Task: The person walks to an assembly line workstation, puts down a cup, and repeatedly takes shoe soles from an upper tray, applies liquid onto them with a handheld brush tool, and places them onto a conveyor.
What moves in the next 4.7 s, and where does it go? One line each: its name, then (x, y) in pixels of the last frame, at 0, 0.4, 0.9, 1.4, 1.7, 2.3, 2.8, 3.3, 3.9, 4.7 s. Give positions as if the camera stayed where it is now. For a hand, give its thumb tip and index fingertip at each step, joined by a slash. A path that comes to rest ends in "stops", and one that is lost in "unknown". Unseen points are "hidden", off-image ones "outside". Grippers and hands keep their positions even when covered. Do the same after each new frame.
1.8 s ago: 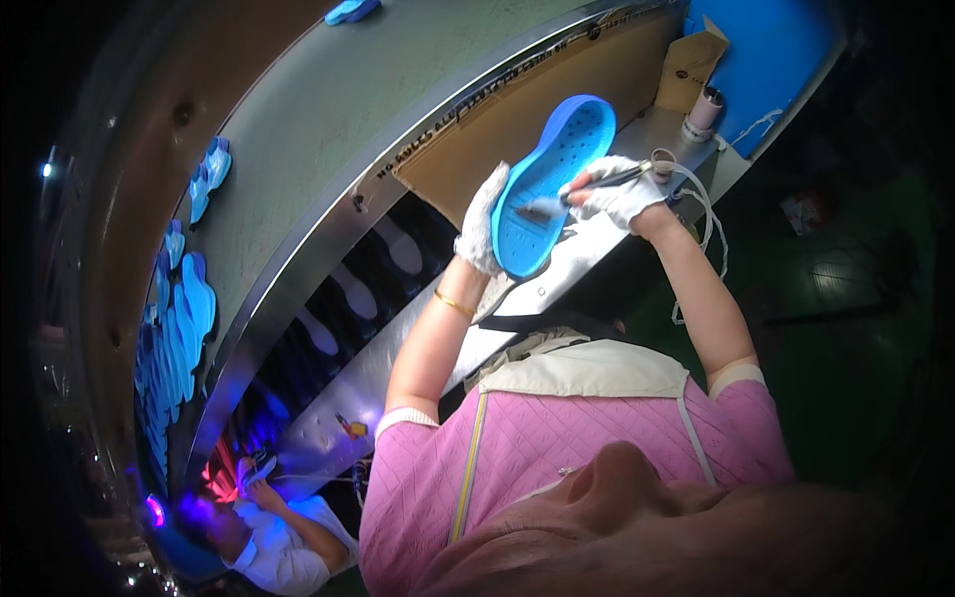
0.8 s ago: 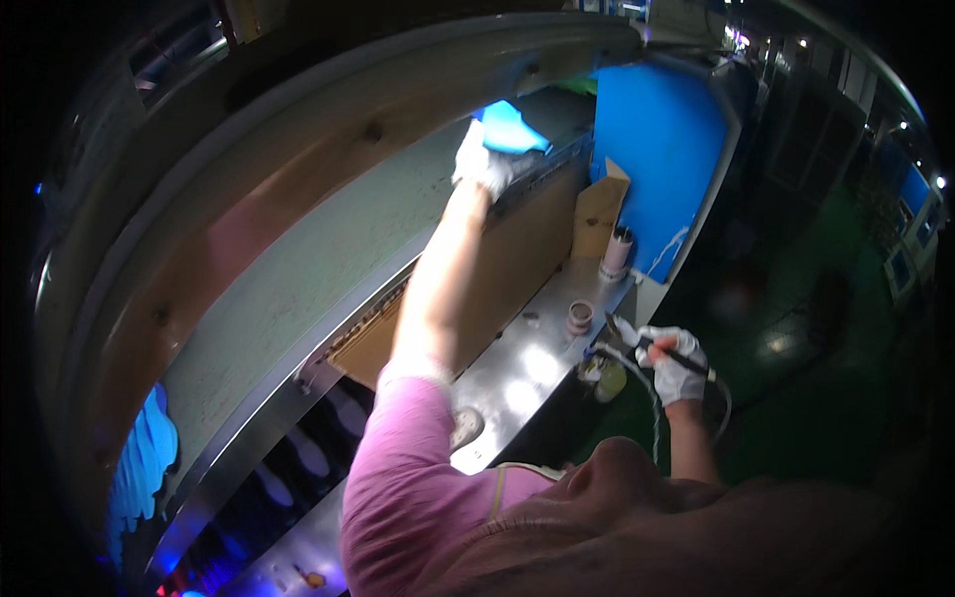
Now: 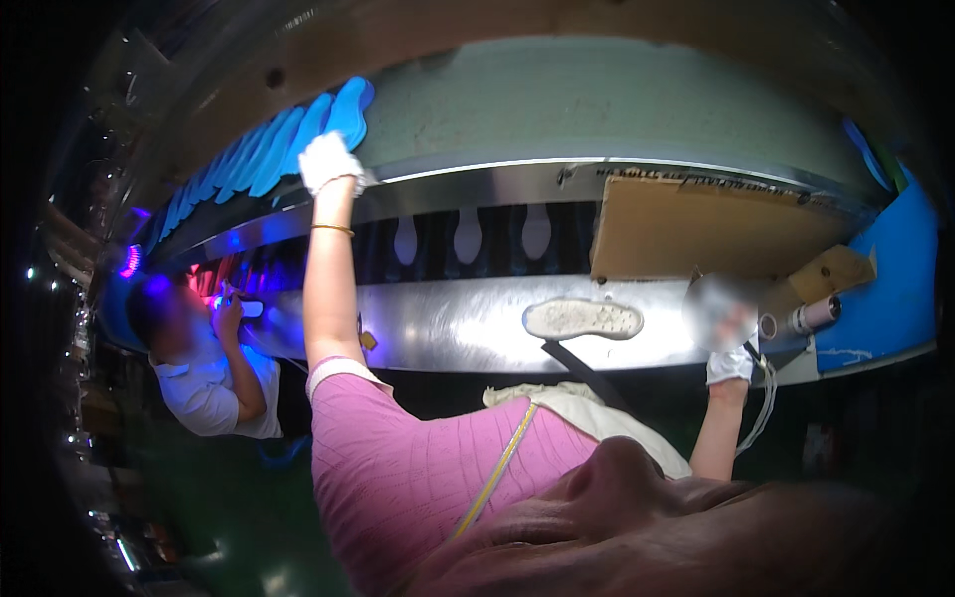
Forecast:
black-handled brush with hose: (742, 342) (693, 324) (641, 312) (624, 290) (617, 316) (631, 356) (638, 340) (656, 353) (645, 358) (713, 355)
blue shoe sole: (348, 116) (374, 131) (573, 331) (595, 307) (586, 303) (594, 312) (584, 228) (612, 234) (645, 277) (610, 223)
left hand: (354, 142)/(351, 134) (298, 132)/(319, 126) (548, 236)/(602, 264) (562, 233)/(614, 249) (561, 225)/(620, 250) (572, 267)/(613, 294) (529, 213)/(628, 214) (546, 210)/(658, 223) (664, 237)/(667, 273) (582, 193)/(641, 226)
right hand: (724, 319)/(735, 309) (680, 318)/(691, 310) (633, 311)/(646, 307) (610, 279)/(624, 275) (606, 305)/(615, 299) (620, 348)/(624, 344) (622, 332)/(626, 328) (635, 357)/(640, 350) (627, 361)/(630, 357) (691, 354)/(700, 350)

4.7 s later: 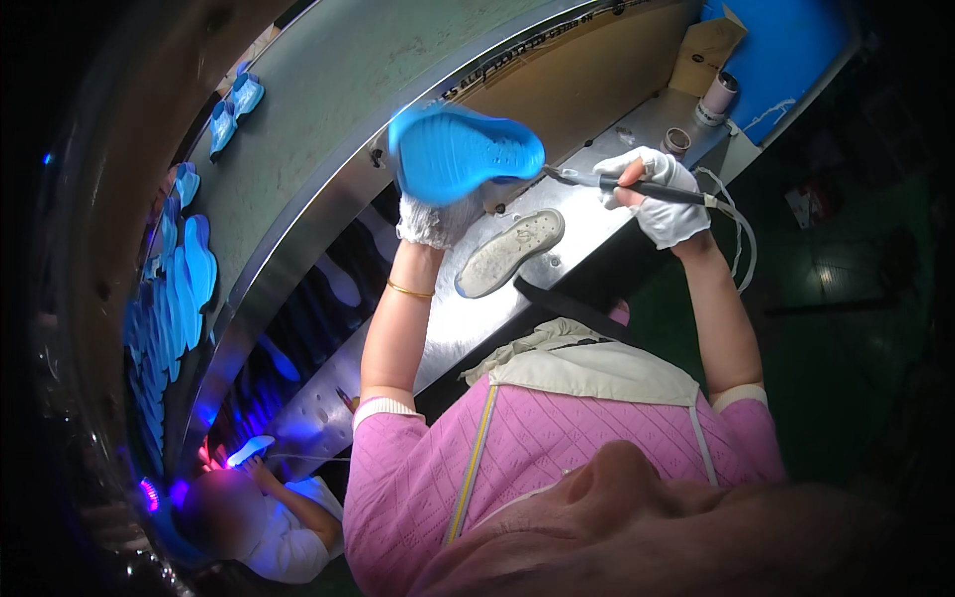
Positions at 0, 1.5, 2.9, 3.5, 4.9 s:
black-handled brush with hose: (634, 187) (627, 207) (584, 245) (640, 203) (715, 138)
blue shoe sole: (466, 152) (530, 177) (522, 130) (577, 169) (557, 112)
left hand: (416, 148)/(489, 134) (461, 176)/(547, 148) (450, 123)/(531, 123) (552, 118)/(571, 149) (508, 91)/(577, 101)
right hand: (614, 201)/(619, 192) (605, 212)/(608, 200) (562, 264)/(561, 251) (614, 233)/(613, 230) (704, 143)/(710, 139)

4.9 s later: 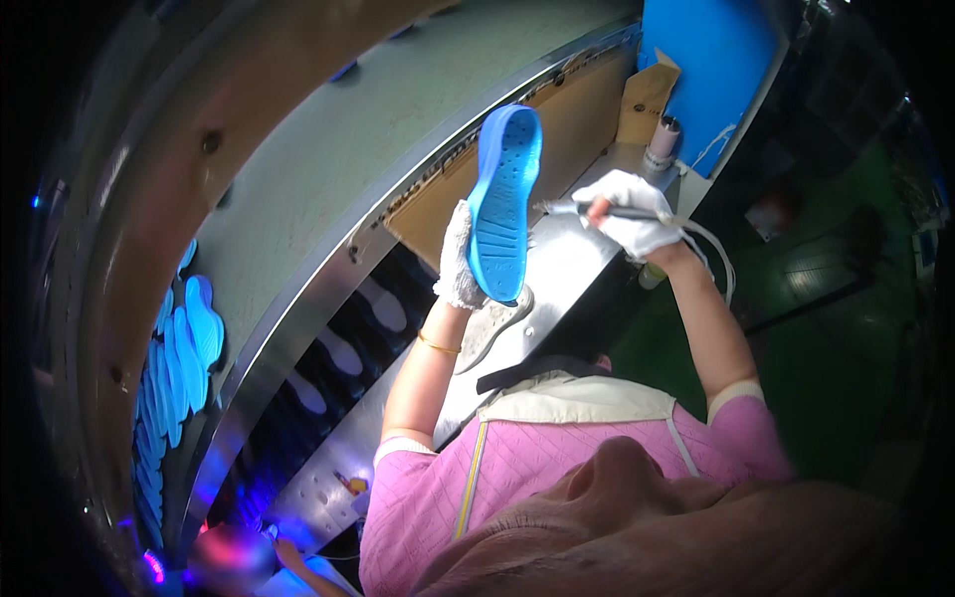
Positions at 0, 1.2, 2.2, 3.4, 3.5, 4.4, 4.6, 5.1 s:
black-handled brush with hose: (609, 210) (577, 240) (734, 226) (544, 270) (531, 285) (548, 335) (530, 345) (541, 324)
blue shoe sole: (503, 201) outside outside hidden hidden hidden hidden hidden
blue shoe sole: (203, 321) (203, 321) outside (512, 331) (514, 324) (487, 328) (445, 299) (418, 287)
left hand: (458, 202)/(509, 200) (220, 363)/(211, 354) (598, 23)/(603, 15) (440, 293)/(500, 272) (441, 291)/(491, 271) (434, 320)/(499, 303) (397, 317)/(476, 271) (361, 323)/(440, 243)
right hand: (602, 216)/(603, 213) (564, 247)/(567, 232) (725, 227)/(734, 219) (520, 277)/(529, 267) (509, 289)/(518, 276) (529, 347)/(529, 340) (512, 349)/(516, 342) (522, 338)/(525, 329)

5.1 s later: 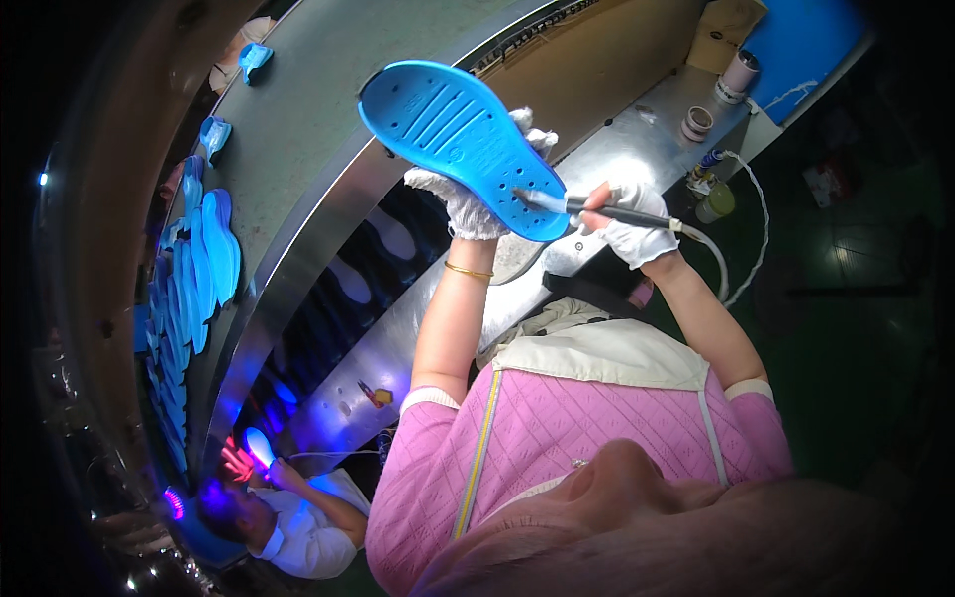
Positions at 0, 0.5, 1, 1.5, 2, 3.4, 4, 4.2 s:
black-handled brush with hose: (604, 210) (612, 219) (634, 188) (673, 182) (661, 193) (625, 223) (612, 225) (635, 207)
blue shoe sole: (469, 146) (566, 134) (577, 156) (538, 159) (597, 196) (541, 121) (591, 140) (613, 163)
left hand: (398, 185)/(499, 104) (522, 103)/(589, 124) (576, 104)/(581, 134) (473, 116)/(549, 123) (543, 155)/(588, 157) (472, 142)/(551, 110) (539, 108)/(583, 129) (570, 116)/(588, 142)
right hand: (581, 223)/(586, 213) (602, 232)/(602, 227) (619, 209)/(618, 205) (653, 186)/(660, 174) (629, 187)/(638, 175) (604, 232)/(608, 220) (596, 237)/(595, 230) (614, 234)/(613, 228)

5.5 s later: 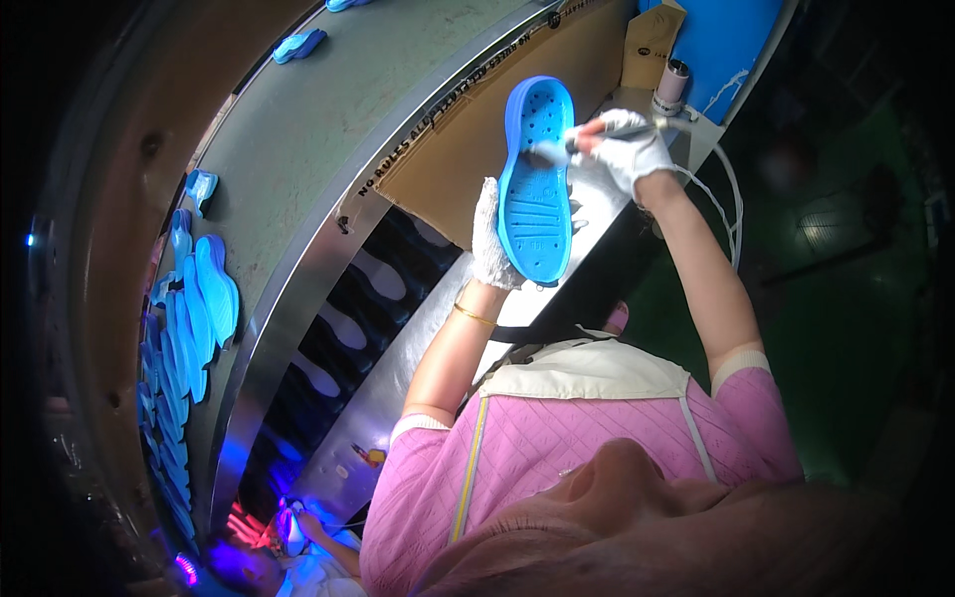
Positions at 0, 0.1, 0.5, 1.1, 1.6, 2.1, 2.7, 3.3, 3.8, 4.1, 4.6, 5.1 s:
black-handled brush with hose: (594, 139) (609, 107) (587, 145) (742, 172) (736, 162) (616, 201) (638, 222) (616, 216) (581, 274) (590, 285) (564, 306) (572, 298)
blue shoe sole: (536, 182) (537, 184) (511, 169) outside outside outside hidden hidden hidden hidden hidden hidden
blue shoe sole: (216, 290) (216, 290) (216, 290) (216, 290) (216, 290) (223, 293) (326, 282) (558, 295) (530, 286) (527, 299) (455, 251) (418, 238)
left hand: (485, 181)/(551, 175) (487, 181)/(553, 176) (471, 172)/(525, 165) outside (570, 28)/outside (256, 340)/(241, 336) (169, 330)/(170, 297) (467, 240)/(549, 215) (445, 233)/(520, 211) (447, 257)/(537, 238) (390, 282)/(485, 207) (354, 300)/(448, 187)
right hand: (575, 146)/(576, 143) (582, 114)/(585, 110) (579, 156)/(580, 152) (723, 170)/(733, 164) (717, 165)/(727, 156) (613, 210)/(610, 191) (626, 226)/(632, 213) (586, 216)/(596, 207) (553, 286)/(559, 271) (567, 299)/(567, 289) (554, 307)/(548, 299) (554, 314)/(556, 305)

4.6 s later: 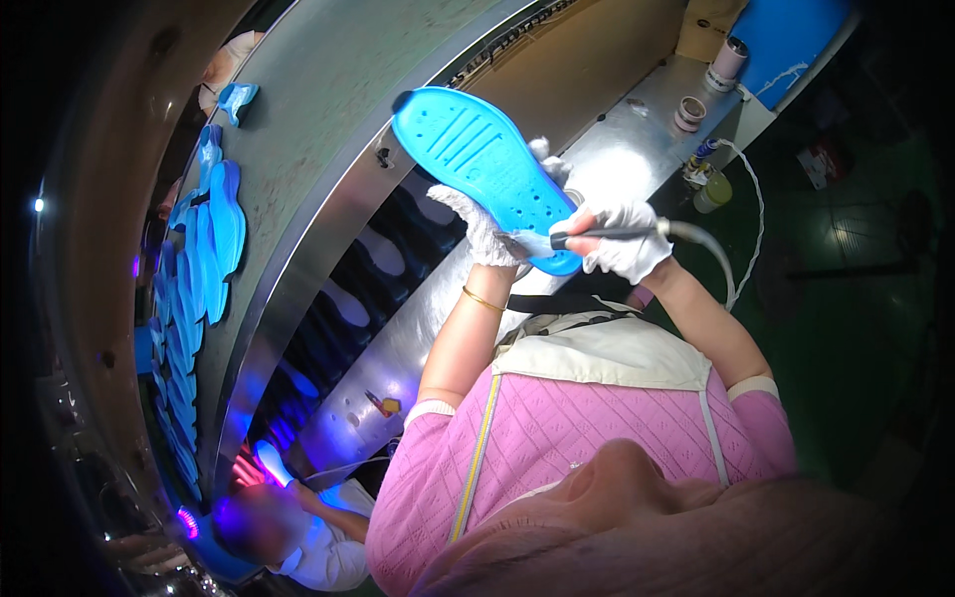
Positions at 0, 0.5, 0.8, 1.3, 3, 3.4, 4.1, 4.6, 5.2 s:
black-handled brush with hose: (588, 237) (595, 232) (610, 225) (601, 238) (614, 265) (645, 222) (617, 248) (611, 273) (639, 227)
blue shoe sole: (489, 175) (457, 162) (513, 158) (555, 171) (552, 198) (562, 195) (502, 159) (528, 149) (612, 195)
left hand: (424, 198)/(522, 138) (390, 208)/(491, 113) (436, 174)/(554, 132) (548, 126)/(558, 142) (485, 167)/(555, 143) (471, 207)/(565, 170) (442, 187)/(516, 127) (448, 144)/(544, 119) (575, 135)/(592, 159)
right hand: (578, 236)/(573, 228) (576, 245)/(580, 236) (591, 247)/(592, 235) (593, 253)/(590, 247) (594, 263)/(598, 248) (621, 226)/(623, 214) (595, 254)/(599, 243) (599, 292)/(599, 279) (621, 263)/(618, 254)

